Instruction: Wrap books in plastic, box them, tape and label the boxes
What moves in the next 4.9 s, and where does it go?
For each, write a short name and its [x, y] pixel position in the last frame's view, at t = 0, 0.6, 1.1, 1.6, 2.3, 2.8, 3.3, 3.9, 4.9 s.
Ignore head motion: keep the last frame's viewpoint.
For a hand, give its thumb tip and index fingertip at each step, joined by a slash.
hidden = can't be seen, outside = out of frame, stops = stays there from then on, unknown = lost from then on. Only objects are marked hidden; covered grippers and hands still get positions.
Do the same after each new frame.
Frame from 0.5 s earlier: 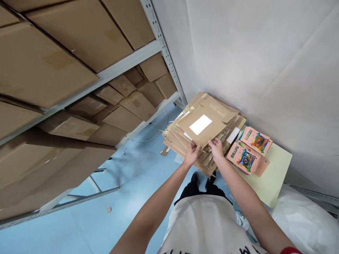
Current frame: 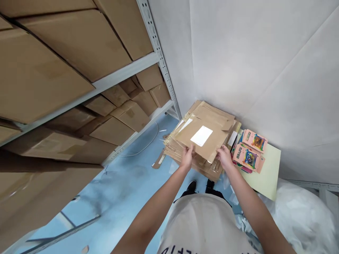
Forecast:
small brown cardboard box: [206, 134] [198, 152] [214, 149] [271, 215] outside outside outside outside outside
left hand: [193, 144]/[192, 144] [180, 157]/[179, 156] [198, 153]/[193, 151] [263, 202]/[248, 188] outside outside outside outside outside
right hand: [215, 150]/[217, 147] [233, 168]/[247, 159] [288, 214]/[303, 200] outside outside outside outside unknown

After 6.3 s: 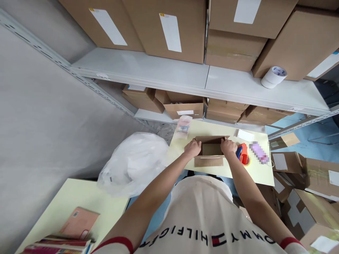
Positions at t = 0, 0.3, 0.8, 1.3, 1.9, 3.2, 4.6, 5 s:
orange and blue tape dispenser: [243, 154] [243, 154] [243, 154] [243, 154] [243, 154] [220, 146] [221, 148] [223, 148]
left hand: [200, 142]/[196, 142] [203, 145]/[194, 140] [196, 157]/[197, 148] [195, 151]/[190, 136] [204, 158]/[206, 146] [208, 140]/[212, 144] [204, 153]/[201, 138] [202, 160]/[208, 138]
right hand: [218, 140]/[223, 142] [218, 148]/[222, 141] [220, 157]/[220, 158] [223, 156]/[220, 148] [224, 157]/[225, 149] [225, 141]/[225, 144] [226, 145]/[225, 147] [227, 144]/[227, 147]

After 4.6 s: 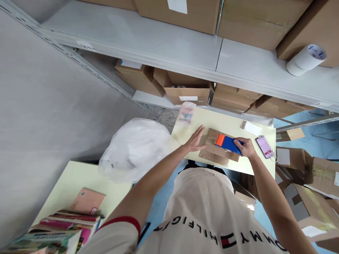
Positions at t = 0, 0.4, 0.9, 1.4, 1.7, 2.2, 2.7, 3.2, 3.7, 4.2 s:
small brown cardboard box: [217, 147] [216, 145] [211, 141] [207, 140] [205, 141] [207, 141] [207, 141] [214, 139] [215, 138] [216, 143]
orange and blue tape dispenser: [228, 144] [230, 144] [239, 146] [246, 151] [235, 147] [247, 150] [248, 153] stops
left hand: [208, 146]/[206, 129] [205, 152]/[213, 129] [205, 152]/[212, 131] [222, 155]/[226, 139] [223, 159]/[224, 147] [207, 140]/[209, 127] [192, 141]/[193, 138] [199, 129]/[202, 130] [192, 145]/[194, 135] [203, 140]/[199, 129]
right hand: [234, 140]/[231, 141] [235, 140]/[234, 142] [241, 142]/[238, 143] [246, 147]/[250, 151] [229, 144]/[230, 145] [247, 156]/[248, 154] [218, 156]/[223, 141] [235, 136]/[230, 137] [233, 152]/[232, 144] [234, 149]/[237, 140]

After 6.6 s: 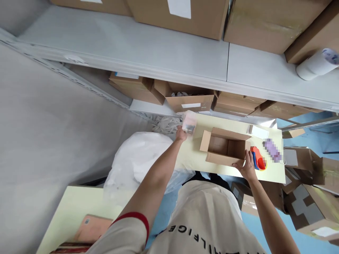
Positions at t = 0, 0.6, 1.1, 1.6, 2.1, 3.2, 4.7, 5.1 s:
small brown cardboard box: [227, 147] [225, 147] [225, 146] [228, 148] [227, 144] [227, 146] [233, 156] [233, 156]
pink plastic-wrapped packet: [189, 123] [244, 145] [240, 154] [241, 157] [241, 157] hidden hidden hidden
left hand: [189, 131]/[186, 126] [212, 136]/[218, 132] [221, 148]/[224, 142] [214, 161]/[209, 143] [210, 149]/[210, 142] [218, 154]/[220, 140] [219, 143]/[216, 146] [214, 145]/[209, 147]
right hand: [233, 162]/[247, 149] [231, 158]/[242, 144] [232, 159]/[242, 145] [247, 157]/[243, 146] [241, 152]/[238, 146] [251, 162]/[256, 155] [257, 151]/[252, 152] [257, 151]/[252, 152]

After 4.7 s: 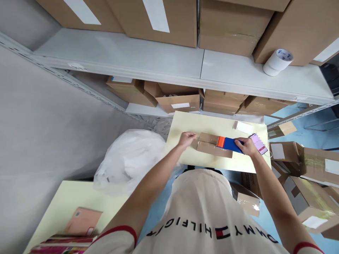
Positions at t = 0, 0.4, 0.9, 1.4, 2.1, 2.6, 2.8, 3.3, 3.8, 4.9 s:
small brown cardboard box: [213, 145] [213, 145] [213, 145] [213, 146] [214, 146] [206, 140] [204, 140] [203, 140] [201, 141] [208, 143]
orange and blue tape dispenser: [231, 145] [230, 144] [228, 145] [229, 144] [228, 144] [234, 144] [233, 144] [232, 144] [240, 147] [241, 151]
left hand: [201, 136]/[198, 139] [196, 137]/[193, 140] [194, 142]/[193, 145] [195, 142]/[192, 141] [209, 156]/[213, 134] [200, 151]/[205, 132] [214, 155]/[222, 140] [216, 156]/[222, 146] [217, 147]/[223, 138] [193, 139]/[193, 132]
right hand: [233, 141]/[231, 143] [234, 141]/[232, 143] [233, 140]/[231, 142] [233, 140]/[231, 141] [231, 140]/[229, 142] [236, 140]/[234, 142] [235, 140]/[233, 142] [230, 142]/[232, 145] [244, 148]/[244, 144] [220, 143]/[222, 139]

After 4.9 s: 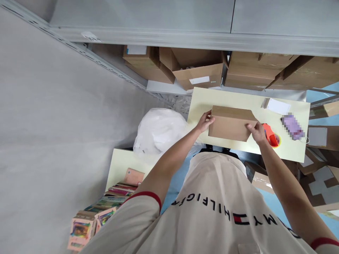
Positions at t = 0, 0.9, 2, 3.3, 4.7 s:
small brown cardboard box: [231, 123] [230, 119] [230, 118] [232, 114] [230, 113]
left hand: [215, 118]/[214, 110] [215, 130]/[211, 120] [214, 129]/[212, 120] [214, 121]/[213, 123] [260, 108]/[261, 103]
right hand: [245, 124]/[246, 120] [241, 138]/[247, 123] [239, 133]/[246, 121] [246, 126]/[245, 121] [267, 112]/[266, 107]

